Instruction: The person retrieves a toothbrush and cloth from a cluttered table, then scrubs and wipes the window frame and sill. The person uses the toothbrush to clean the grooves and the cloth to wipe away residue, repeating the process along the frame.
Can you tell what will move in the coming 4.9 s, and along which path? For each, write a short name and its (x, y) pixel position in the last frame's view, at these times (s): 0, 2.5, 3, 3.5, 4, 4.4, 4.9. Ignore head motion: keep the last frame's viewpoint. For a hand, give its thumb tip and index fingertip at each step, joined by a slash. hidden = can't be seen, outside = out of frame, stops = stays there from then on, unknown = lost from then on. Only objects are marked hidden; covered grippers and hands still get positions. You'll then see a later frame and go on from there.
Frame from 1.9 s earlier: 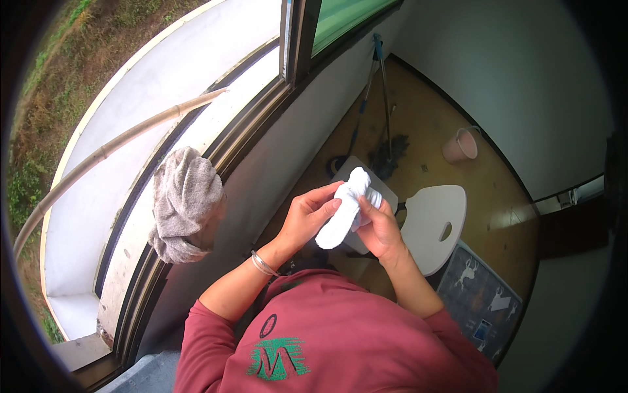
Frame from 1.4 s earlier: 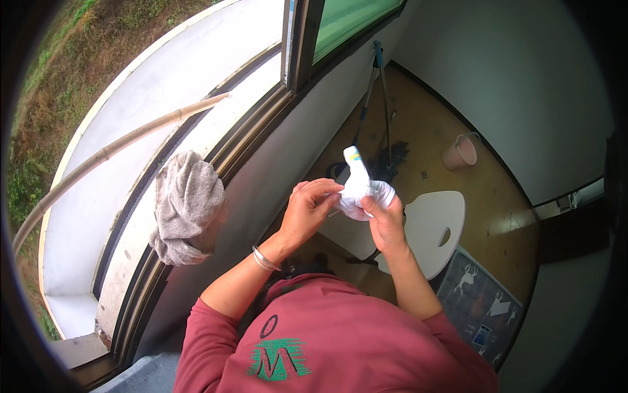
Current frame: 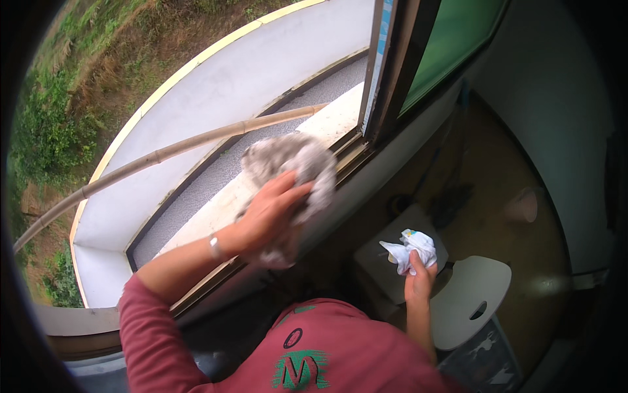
white cloth with colored print: (412, 251) hidden (443, 350) (423, 390) (426, 320) (426, 322) (413, 299)
gray-beige towel: (289, 187) (349, 165) (256, 262) (266, 265) hidden hidden hidden
string mop with blue-tipped metal handle: (459, 162) (459, 162) (459, 162) (459, 162) (459, 162) (459, 162) (447, 176)
left hand: (304, 208)/(312, 188) (380, 182)/(382, 169) (274, 256)/(275, 239) (289, 247)/(286, 229) (449, 172)/(457, 164) (446, 147)/(456, 143) (425, 124)/(426, 123)

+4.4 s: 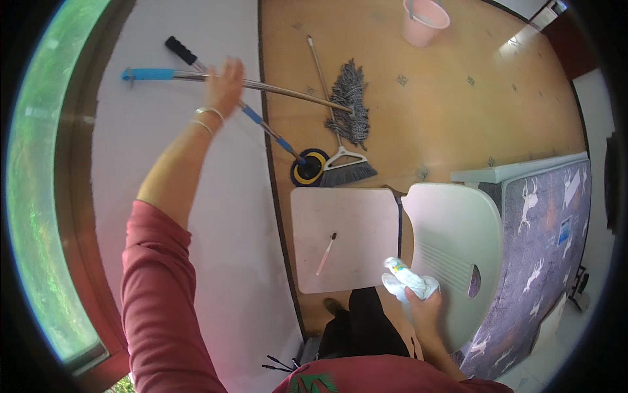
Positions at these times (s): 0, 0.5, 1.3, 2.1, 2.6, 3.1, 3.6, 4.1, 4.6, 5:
white cloth with colored print: (407, 281) (367, 269) (501, 273) (499, 213) (500, 146) (413, 131) (409, 118) (406, 121) (442, 94) hidden
string mop with blue-tipped metal handle: (275, 90) (274, 99) (285, 65) stops
white swivel chair: (402, 246) (402, 246) (402, 246) (390, 264) (364, 265) stops
broom with gray bristles and metal handle: (333, 123) (333, 123) (333, 123) (333, 123) (333, 123) (326, 112) (325, 95) (264, 52) (588, 203) hidden
left hand: (227, 84)/(233, 65) (186, 98)/(187, 94) (372, 313)/(369, 290) (480, 264)/(481, 251) (461, 113)/(453, 113) (328, 111)/(326, 112) (329, 92)/(326, 95) (256, 44)/(270, 46) unknown
right hand: (408, 290)/(419, 282) (373, 278)/(378, 271) (492, 275)/(496, 265) (494, 227)/(496, 215) (495, 151)/(495, 143) (417, 131)/(413, 128) (419, 120)/(414, 117) (407, 122)/(402, 120) (477, 53)/(410, 82) unknown

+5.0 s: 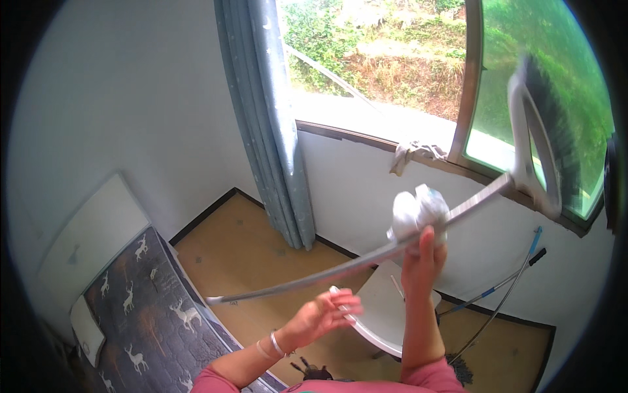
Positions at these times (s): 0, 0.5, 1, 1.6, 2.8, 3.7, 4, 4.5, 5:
white cloth with colored print: (418, 214) (316, 131) (299, 148) (338, 86) (357, 133) (348, 90) (342, 6) (345, 97) (347, 32)
broom with gray bristles and metal handle: (422, 234) (339, 129) (320, 99) (336, 48) (333, 86) (326, 54) outside (326, 76) (336, 5)
blue curtain with moons and stars: (267, 128) (267, 128) (267, 128) (260, 63) (212, 61) (219, 61) (219, 59) (212, 66) (207, 63)
left hand: (325, 303)/(348, 290) (304, 245)/(296, 251) (323, 201)/(321, 191) (276, 99)/(276, 90) (167, 112)/(161, 108) (172, 107)/(165, 105) (170, 110)/(164, 109) (173, 110)/(168, 108) (161, 120)/(152, 117)
right hand: (434, 233)/(430, 212) (322, 133)/(322, 127) (301, 147)/(304, 139) (341, 77)/(344, 80) (352, 109)/(362, 114) (345, 73)/(350, 72) outside (348, 89)/(349, 85) (343, 17)/(347, 19)

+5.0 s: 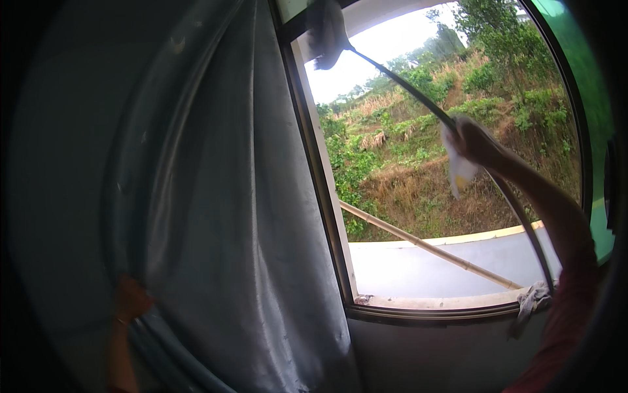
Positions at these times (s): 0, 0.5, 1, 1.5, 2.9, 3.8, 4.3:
white cloth with colored print: (458, 162) (360, 137) (428, 200) (377, 168) (461, 296) (502, 325) (476, 336)
broom with gray bristles and metal handle: (437, 113) (367, 117) (404, 149) (386, 148) (444, 241) (458, 301) (452, 305)
blue curtain with moons and stars: (221, 216) (206, 237) (196, 218) (194, 237) (241, 280) (246, 301) (245, 303)
left hand: (154, 302)/(141, 291) (124, 298)/(116, 294) (101, 290)/(94, 283) (101, 299)/(93, 292) (222, 291)/(220, 290) (213, 286)/(215, 287) (215, 288)/(218, 285)
right hand: (448, 135)/(454, 139) (366, 133)/(371, 134) (427, 177)/(432, 183) (388, 156)/(390, 161) (471, 278)/(471, 284) (513, 309)/(520, 301) (490, 315)/(497, 315)

